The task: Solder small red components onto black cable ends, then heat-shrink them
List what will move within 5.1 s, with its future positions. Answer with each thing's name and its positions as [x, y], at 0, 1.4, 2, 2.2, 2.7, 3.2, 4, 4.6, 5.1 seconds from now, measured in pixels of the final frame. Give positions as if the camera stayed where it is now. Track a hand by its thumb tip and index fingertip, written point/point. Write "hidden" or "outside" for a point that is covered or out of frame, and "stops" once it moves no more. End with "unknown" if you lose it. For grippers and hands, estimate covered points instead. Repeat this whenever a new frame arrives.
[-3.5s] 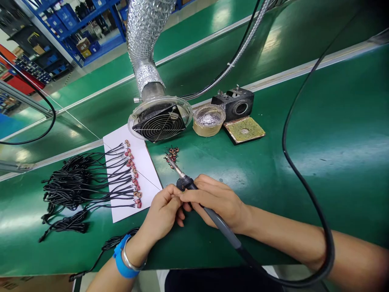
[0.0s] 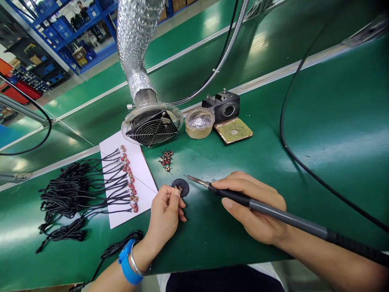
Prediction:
soldering iron: [254, 204] [203, 188] [206, 189] [206, 190] [206, 197] [207, 198] [207, 191] [204, 191] [207, 192]
thin solder wire: [97, 148] [95, 141] [95, 131] [98, 129] [104, 120] [104, 119] [102, 126] [101, 125] [100, 121]
small red component: [179, 188] [181, 190] [186, 199] [187, 200] hidden hidden [198, 202] [194, 202] [192, 198]
left hand: [179, 188]/[179, 199] [176, 197]/[176, 201] [182, 205]/[184, 205] [182, 204]/[185, 207] [185, 208]/[189, 211] [186, 210]/[190, 213] [184, 209]/[188, 212] [180, 207]/[183, 208] [179, 208]/[182, 205]
right hand: [227, 195]/[214, 187] [190, 190]/[185, 181] [192, 198]/[187, 186] [192, 199]/[185, 187] [197, 204]/[183, 194] [196, 205]/[182, 194] [197, 210]/[186, 193] [191, 211]/[184, 193] [190, 202]/[187, 190]

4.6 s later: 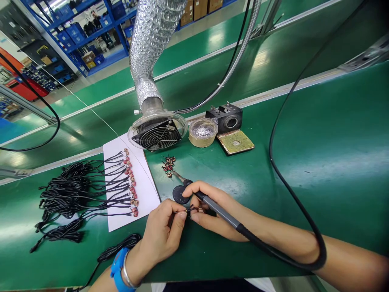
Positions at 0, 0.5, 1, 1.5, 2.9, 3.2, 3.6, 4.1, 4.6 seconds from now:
soldering iron: [205, 199] [209, 200] [212, 200] [212, 201] hidden [180, 236] [124, 238] [117, 234] [123, 232]
bundled black cable: [115, 249] [116, 249] [116, 249] [115, 250] [123, 260] [73, 274] [53, 253] [64, 246] [57, 251]
thin solder wire: [109, 127] [109, 124] [108, 126] [109, 123] [58, 157] [49, 164] [36, 160] [37, 158] [41, 151]
left hand: [181, 213]/[184, 215] [180, 214]/[184, 212] [184, 215]/[187, 214] [182, 215]/[187, 213] [118, 273]/[112, 258] outside/[69, 268] [39, 245]/[49, 229] [47, 243]/[53, 236] [113, 223]/[122, 218]
right hand: [192, 218]/[186, 199] [192, 209]/[189, 197] [195, 208]/[191, 196] [200, 214]/[189, 196] unknown

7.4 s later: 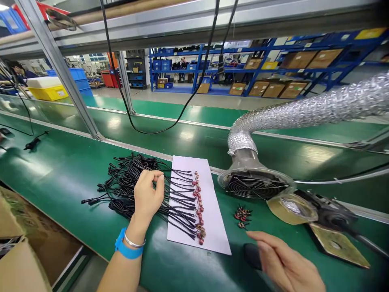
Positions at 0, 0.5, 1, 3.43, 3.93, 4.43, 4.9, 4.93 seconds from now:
yellow heat gun: outside outside outside [231, 131] [208, 132] [207, 130] stops
left hand: [162, 177]/[164, 176] [160, 177]/[162, 176] [155, 176]/[159, 178] [178, 180]/[183, 179] [173, 180]/[179, 176] stops
right hand: [262, 243]/[252, 235] [245, 220]/[238, 232] [172, 129]/[165, 131] [232, 134]/[235, 122] [216, 135]/[218, 125] [214, 136]/[213, 123] [215, 135]/[212, 120] [214, 135]/[212, 120]

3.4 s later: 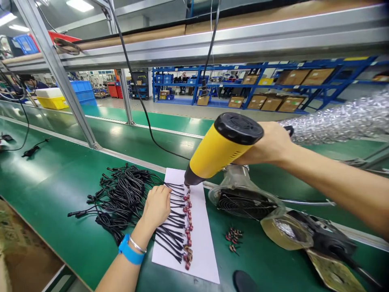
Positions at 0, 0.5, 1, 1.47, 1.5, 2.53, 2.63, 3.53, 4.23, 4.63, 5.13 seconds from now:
yellow heat gun: [220, 148] [197, 148] [195, 146] [194, 144] [194, 144] [194, 146] [196, 146] [197, 147] [188, 149] [190, 146] [193, 149]
left hand: [169, 195]/[174, 194] [164, 194]/[170, 190] [163, 194]/[170, 191] [164, 196]/[171, 191] [164, 196]/[171, 191] [163, 198]/[170, 193] [164, 199]/[170, 193] [163, 199]/[171, 194] [163, 198]/[170, 193] [162, 198]/[170, 193] [163, 201]/[171, 195]
right hand: [220, 152]/[223, 140] [205, 152]/[209, 142] [205, 152]/[204, 140] [205, 151]/[204, 136] [205, 151]/[204, 136] [206, 152]/[208, 139] [207, 153]/[211, 141] [209, 154]/[212, 141] [201, 154]/[204, 143] [204, 151]/[207, 140] [206, 155]/[212, 145]

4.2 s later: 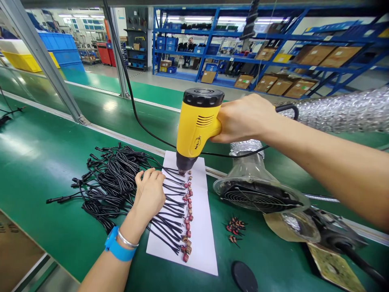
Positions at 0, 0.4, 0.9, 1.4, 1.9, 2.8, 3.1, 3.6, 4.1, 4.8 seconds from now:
yellow heat gun: [198, 127] [201, 123] [204, 129] [200, 130] [201, 131] [202, 132] [208, 126] [207, 134] [202, 138] [204, 138]
left hand: [158, 185]/[166, 179] [157, 185]/[166, 179] [158, 188]/[167, 182] [158, 188]/[167, 181] [158, 188]/[166, 181] [157, 188]/[166, 180] [157, 188]/[166, 182] [158, 189]/[166, 185] [161, 195]/[170, 195] [160, 195]/[168, 199]
right hand: [210, 136]/[214, 122] [214, 132]/[218, 117] [217, 138]/[224, 124] [212, 137]/[223, 125] [213, 138]/[223, 125] [212, 139]/[221, 125] [219, 137]/[220, 120] [218, 141]/[219, 126] [214, 145]/[215, 131] [212, 147]/[214, 131]

